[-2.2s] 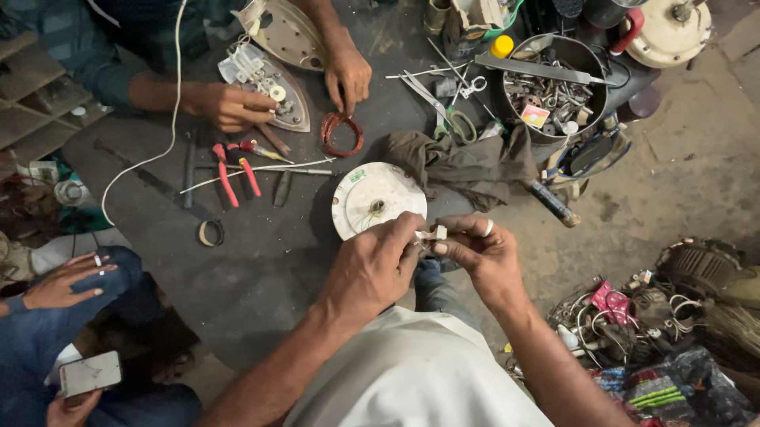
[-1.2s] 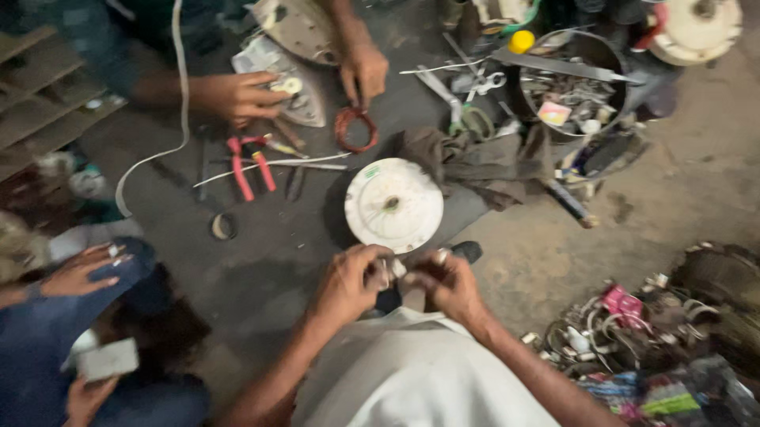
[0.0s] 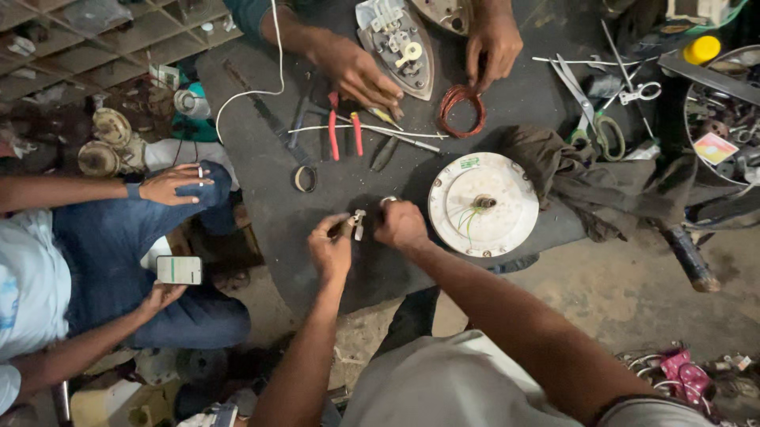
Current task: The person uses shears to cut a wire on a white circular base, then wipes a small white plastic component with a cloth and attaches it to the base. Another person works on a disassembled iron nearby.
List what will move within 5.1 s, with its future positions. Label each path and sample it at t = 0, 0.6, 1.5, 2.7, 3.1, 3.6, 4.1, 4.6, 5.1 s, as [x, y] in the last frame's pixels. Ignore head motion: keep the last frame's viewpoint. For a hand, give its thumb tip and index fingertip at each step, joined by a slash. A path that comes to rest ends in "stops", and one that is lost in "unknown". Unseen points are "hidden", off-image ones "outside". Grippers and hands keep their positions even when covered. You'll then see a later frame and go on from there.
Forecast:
small white plastic bracket: [359, 224] [381, 219] [381, 219] [381, 219] [381, 219] [394, 225] [759, 266] outside outside
small metal screw: hidden [494, 239] [614, 265] [633, 234] [613, 248] [674, 261] [744, 288] outside hidden
left hand: [354, 220]/[351, 215] [490, 247]/[491, 236] [530, 200]/[535, 186] [400, 216]/[382, 193] [488, 205]/[490, 172] [405, 234]/[387, 220] [700, 276]/[695, 243] outside outside
right hand: [379, 221]/[382, 213] [504, 245]/[503, 238] [619, 271]/[621, 264] [639, 237]/[640, 233] [621, 255]/[623, 251] [679, 266]/[679, 260] [749, 286]/outside outside outside

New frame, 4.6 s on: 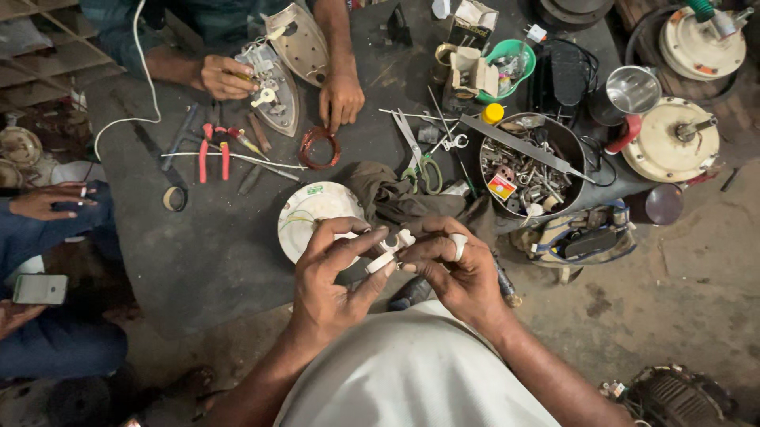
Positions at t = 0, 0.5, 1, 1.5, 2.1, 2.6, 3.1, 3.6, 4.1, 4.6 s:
small white plastic bracket: [392, 250] [395, 252] [395, 247] [396, 244] [366, 249] [288, 219] [271, 231] [285, 246] [333, 245] [358, 207]
white circular motor base: [321, 221] [321, 221] [321, 221] [321, 221] [321, 221] [321, 221] [321, 221] [321, 221] [321, 221] [332, 235]
left hand: [389, 267]/[378, 230] [387, 265]/[384, 230] [385, 265]/[387, 240] [392, 261]/[393, 240] [373, 252]/[369, 236] [280, 255]/[287, 214] [269, 252]/[280, 225] [276, 254]/[301, 236] [300, 249]/[292, 205] [293, 242]/[285, 238]
right hand: [410, 267]/[408, 260] [413, 265]/[411, 262] [413, 259]/[410, 252] [419, 245]/[420, 220] [396, 254]/[385, 231] [328, 233]/[322, 228] [305, 239]/[320, 212] [311, 252]/[320, 231] [343, 257]/[348, 246] [360, 216]/[361, 209]

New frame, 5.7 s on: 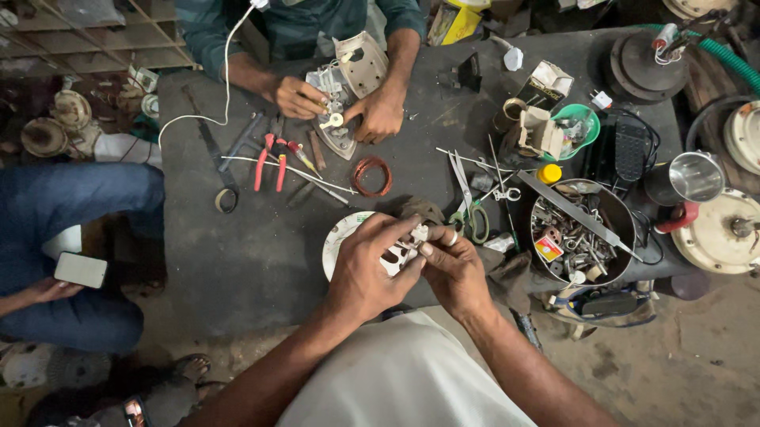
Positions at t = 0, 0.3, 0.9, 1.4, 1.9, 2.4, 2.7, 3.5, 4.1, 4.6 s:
small white plastic bracket: [411, 242] [415, 243] [412, 248] [407, 249] [408, 250] [420, 251] [424, 252] [405, 245] [402, 255] [402, 260]
left hand: [420, 259]/[415, 219] [425, 256]/[418, 221] [419, 263]/[413, 225] [414, 260]/[407, 229] [416, 262]/[403, 235] [432, 277]/[416, 250] [431, 281]/[420, 247] [398, 271]/[401, 240] [391, 280]/[397, 251] [390, 285]/[397, 253]
right hand: [426, 245]/[420, 237] [430, 243]/[422, 239] [426, 247]/[422, 244] [421, 246]/[413, 240] [421, 249]/[414, 240] [435, 253]/[429, 253] [439, 256]/[433, 254] [422, 254]/[418, 252] [419, 266]/[417, 263] [418, 273]/[414, 268]

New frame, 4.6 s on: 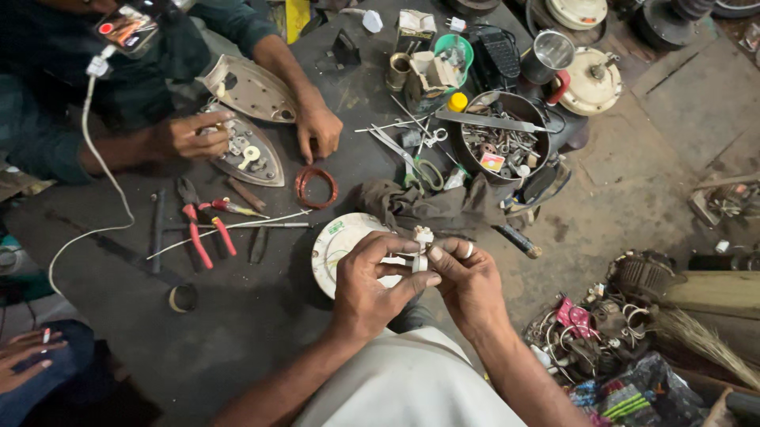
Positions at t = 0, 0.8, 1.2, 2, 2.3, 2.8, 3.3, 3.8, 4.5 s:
small white plastic bracket: [420, 249] [418, 253] [415, 251] [416, 253] [415, 250] [419, 252] [420, 255] [423, 261] [435, 265]
left hand: [433, 276]/[417, 246] [429, 282]/[415, 253] [429, 282]/[413, 251] [431, 279]/[414, 249] [422, 277]/[414, 248] [429, 282]/[421, 246] [412, 266]/[420, 248] [410, 263]/[425, 256] [424, 285]/[433, 263]
right hand: [436, 251]/[430, 249] [433, 257]/[430, 254] [434, 254]/[428, 252] [436, 252]/[428, 250] [438, 255]/[432, 251] [435, 259]/[435, 254] [437, 270]/[442, 264] [448, 278]/[443, 273] [462, 273]/[447, 272]

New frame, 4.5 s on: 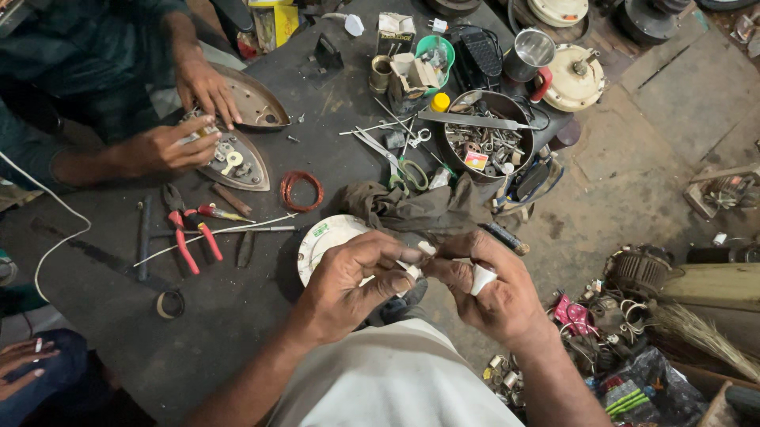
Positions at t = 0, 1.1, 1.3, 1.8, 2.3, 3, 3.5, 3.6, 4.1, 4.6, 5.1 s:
small white plastic bracket: [417, 260] [420, 249] [419, 252] [430, 249] [461, 248] [416, 279] [398, 286] [398, 290] [373, 303] [329, 316] [326, 313]
white circular motor base: [340, 255] [340, 255] [340, 255] [340, 255] [340, 255] [340, 255] [331, 270] [330, 274] [331, 315] [321, 319] [316, 310]
left hand: [406, 280]/[415, 259] [413, 282]/[413, 248] [410, 277]/[413, 246] [424, 263]/[431, 243] [460, 270]/[459, 248] [383, 295]/[348, 283] [340, 269]/[327, 263] [335, 267]/[326, 263] [317, 290]/[318, 288] [311, 301]/[305, 293] [323, 325]/[309, 323]
right hand: [445, 267]/[428, 267] [433, 259]/[439, 246] [431, 258]/[438, 241] [441, 254]/[446, 239] [469, 258]/[468, 218] [427, 274]/[419, 261] [412, 285]/[405, 270] [411, 288]/[404, 272] [381, 308]/[375, 293] [343, 315]/[337, 301] [340, 312]/[336, 296]

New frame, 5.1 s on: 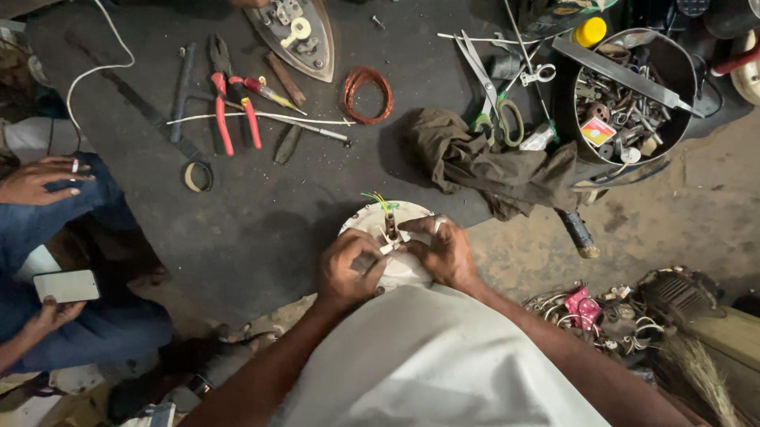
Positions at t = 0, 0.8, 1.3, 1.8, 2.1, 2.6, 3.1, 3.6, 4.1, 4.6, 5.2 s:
small white plastic bracket: [393, 246] [394, 241] [395, 241] [395, 238] [391, 242] [389, 243] [392, 243] [402, 241] [400, 244] [391, 245] [404, 227]
white circular motor base: [389, 247] [387, 236] [385, 237] [386, 235] [388, 236] [388, 242] [390, 248] [400, 255] [401, 252] [387, 243] [410, 231]
red and yellow tester screwdriver: [272, 95] [272, 95] [272, 95] [272, 95] [272, 95] [272, 95] [272, 95] [272, 95] [272, 95] [263, 97] [469, 228]
left hand: [388, 260]/[375, 253] [386, 251]/[375, 248] [389, 249]/[378, 242] [386, 243]/[380, 240] [392, 242]/[382, 229] [399, 245]/[388, 214] [399, 247]/[388, 217] [409, 248]/[398, 221] [412, 247]/[402, 226] [400, 244]/[391, 226] [417, 231]/[406, 211]
right hand: [404, 247]/[407, 228] [404, 247]/[406, 232] [404, 246]/[407, 231] [403, 244]/[406, 228] [406, 241]/[408, 226] [408, 239]/[405, 224] [408, 243]/[405, 228] [419, 243]/[413, 211] [399, 167]/[405, 157] [296, 117]/[267, 95] [469, 250]/[464, 226]

